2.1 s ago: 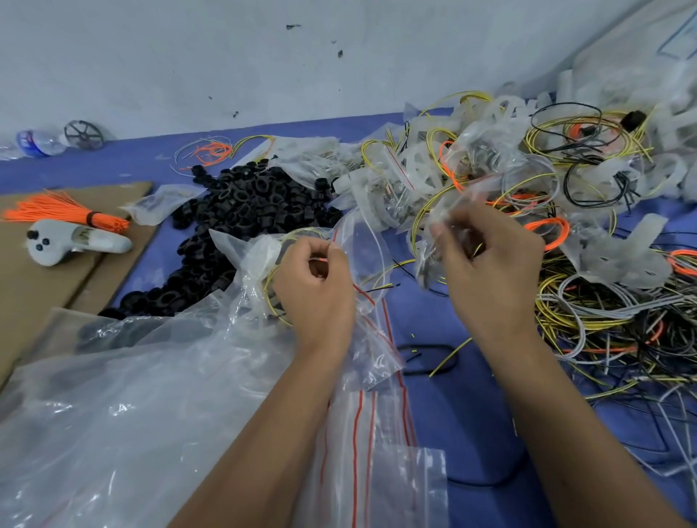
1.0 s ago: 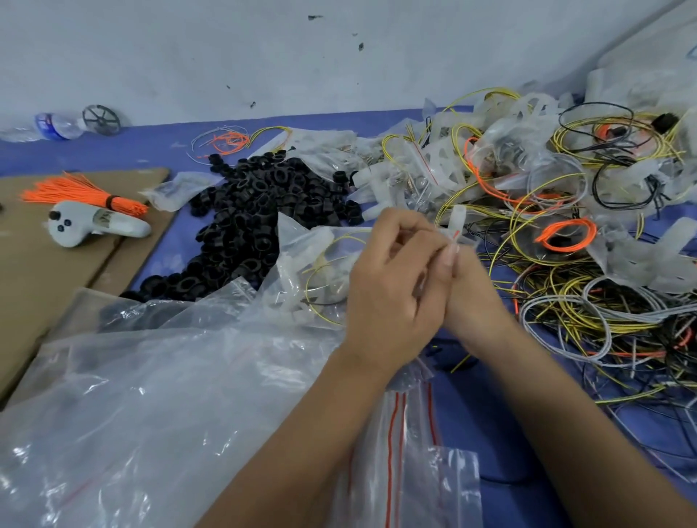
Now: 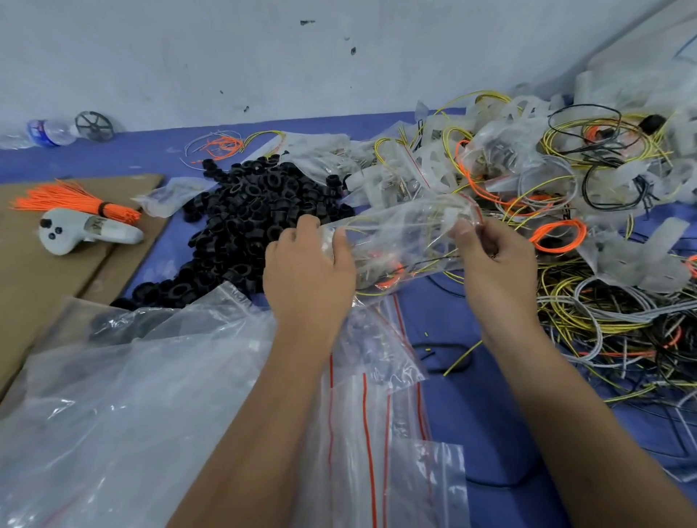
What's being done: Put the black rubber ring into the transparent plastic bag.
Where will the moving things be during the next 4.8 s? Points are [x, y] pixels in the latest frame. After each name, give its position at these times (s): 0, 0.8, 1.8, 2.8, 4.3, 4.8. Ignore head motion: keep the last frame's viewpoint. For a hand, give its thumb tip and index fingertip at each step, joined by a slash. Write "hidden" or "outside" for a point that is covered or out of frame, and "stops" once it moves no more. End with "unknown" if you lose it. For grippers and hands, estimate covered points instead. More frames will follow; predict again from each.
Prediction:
clear zip bag with wheels and wires: [392, 245] [415, 222] [441, 328] [447, 342] stops
left hand: [337, 232]/[318, 230] [390, 229]/[404, 228] [371, 244]/[373, 209] [444, 231]/[438, 237] [431, 249]/[422, 270] [421, 235]/[417, 248]
right hand: [465, 218]/[458, 249] [455, 94]/[431, 113] [478, 211]/[471, 201] [452, 222]/[453, 222] [460, 215]/[457, 225] [459, 219]/[455, 238]

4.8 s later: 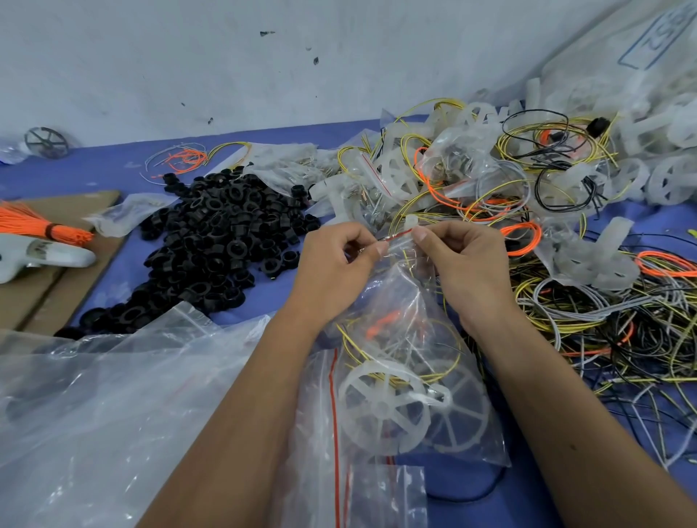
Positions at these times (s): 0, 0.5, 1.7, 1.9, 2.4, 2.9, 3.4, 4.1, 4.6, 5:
left hand: [382, 244]/[378, 258] [390, 249]/[388, 254] [394, 253]/[392, 254] [392, 252]/[389, 256] [391, 251]/[389, 258] [390, 252]/[389, 256] [394, 250]/[387, 257] [387, 254]/[386, 259] [388, 253]/[388, 258] [379, 248]/[379, 255]
right hand: [418, 227]/[415, 246] [401, 244]/[400, 242] [403, 242]/[401, 246] [405, 236]/[400, 243] [405, 238]/[401, 244] [397, 242]/[393, 245] [406, 237]/[402, 243] [407, 238]/[407, 248] [401, 247]/[399, 253] [401, 254]/[403, 254]

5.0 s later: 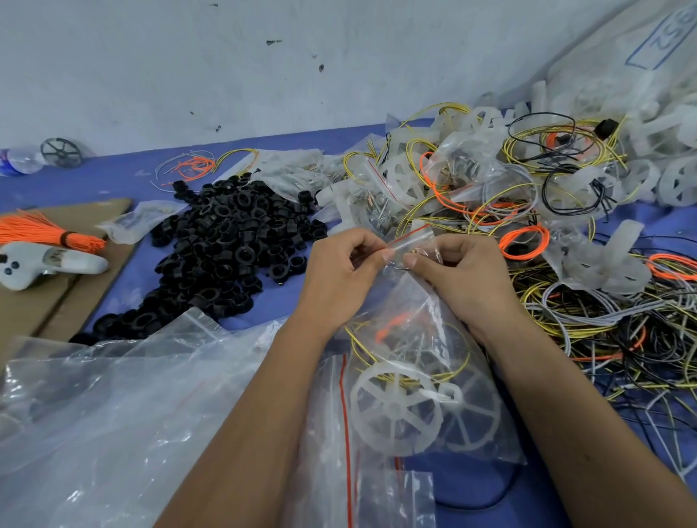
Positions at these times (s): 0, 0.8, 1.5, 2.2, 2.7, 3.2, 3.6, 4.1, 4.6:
left hand: [386, 253]/[385, 260] [392, 260]/[391, 265] [384, 260]/[383, 266] [387, 264]/[388, 268] [382, 264]/[382, 269] [380, 261]/[380, 265] [373, 255]/[371, 258] [361, 255]/[362, 258] [352, 250]/[355, 258]

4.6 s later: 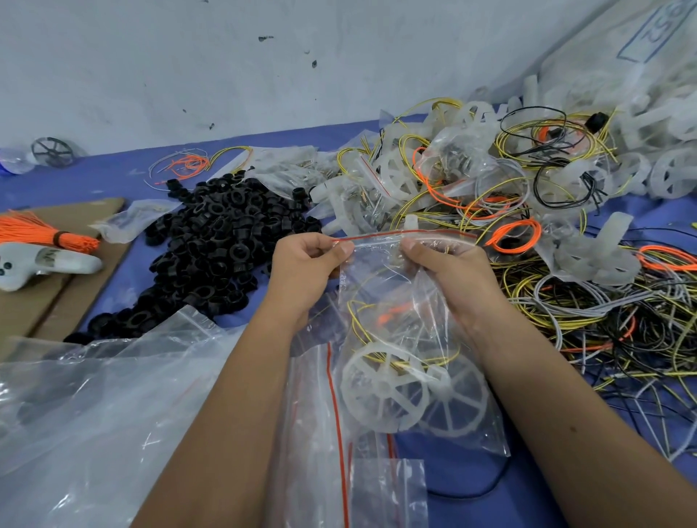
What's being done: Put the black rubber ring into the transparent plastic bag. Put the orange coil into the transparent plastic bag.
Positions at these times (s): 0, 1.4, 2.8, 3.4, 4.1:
clear zip bag with wheels and wires: [414, 340] [367, 247] [350, 118] stops
clear zip bag with red seal: hidden hidden [314, 313] [323, 304] [335, 288]
left hand: [346, 246]/[349, 254] [331, 232]/[347, 242] [263, 151]/[294, 166] [301, 146]/[328, 172] [326, 220]/[312, 245]
right hand: [403, 245]/[402, 247] [399, 216]/[376, 236] [291, 360]/[281, 308] [344, 288]/[350, 265] [383, 246]/[381, 250]

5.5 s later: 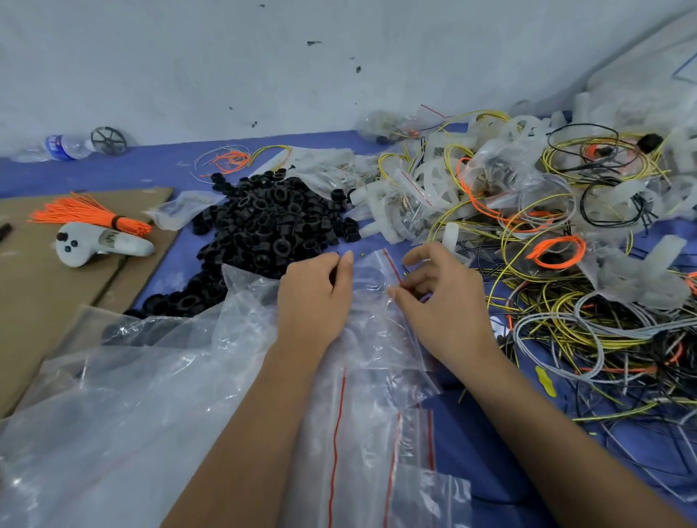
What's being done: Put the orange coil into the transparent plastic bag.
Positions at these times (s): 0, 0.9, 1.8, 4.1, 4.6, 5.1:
clear zip bag with red seal: [343, 310] [319, 317] [324, 313] [365, 319] [368, 307] [367, 307]
black rubber ring: hidden hidden [395, 240] hidden hidden [322, 294]
left hand: [348, 251]/[328, 289] [357, 282]/[356, 286] [369, 294]/[366, 297] [326, 238]/[339, 253] [368, 258]/[369, 284] [411, 272]/[431, 240]
right hand: [388, 285]/[406, 268] [362, 248]/[318, 241] [395, 247]/[402, 239] [377, 327]/[349, 312] [461, 273]/[442, 239] [457, 257]/[453, 242]

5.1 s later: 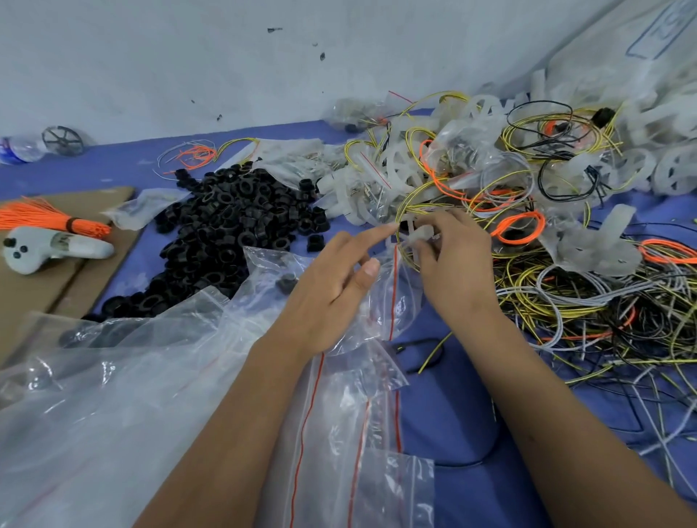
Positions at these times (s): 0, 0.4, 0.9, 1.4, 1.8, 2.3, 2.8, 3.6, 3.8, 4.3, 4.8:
clear zip bag with red seal: [332, 294] [331, 293] [308, 292] [307, 292] [287, 284] [265, 267] [283, 242] [285, 275] [287, 274] [299, 269] [289, 273]
black rubber ring: [286, 284] [286, 284] [270, 288] [267, 290] [254, 285] hidden hidden hidden hidden [283, 293] [270, 297]
white plastic wheel with stem: [417, 235] [448, 206] [400, 226] [442, 243] [358, 229] [340, 260] [299, 255] [269, 286] [269, 283] [290, 271] [269, 276]
left hand: [374, 256]/[392, 223] [353, 272]/[386, 255] [393, 263]/[347, 277] [336, 249]/[324, 278] [325, 236]/[320, 261] [351, 236]/[354, 242] [389, 251]/[398, 246] [373, 237]/[382, 227] [374, 239]/[385, 229] [384, 245]/[367, 273] [337, 238]/[337, 262]
right hand: [423, 239]/[418, 224] [490, 190]/[476, 204] [414, 216]/[417, 212] [459, 193]/[462, 215] [393, 221]/[391, 230] [366, 269]/[369, 264] [360, 264]/[347, 262] [356, 292]/[339, 292] [345, 302]/[317, 293] [396, 256]/[393, 269] [400, 242]/[386, 239]

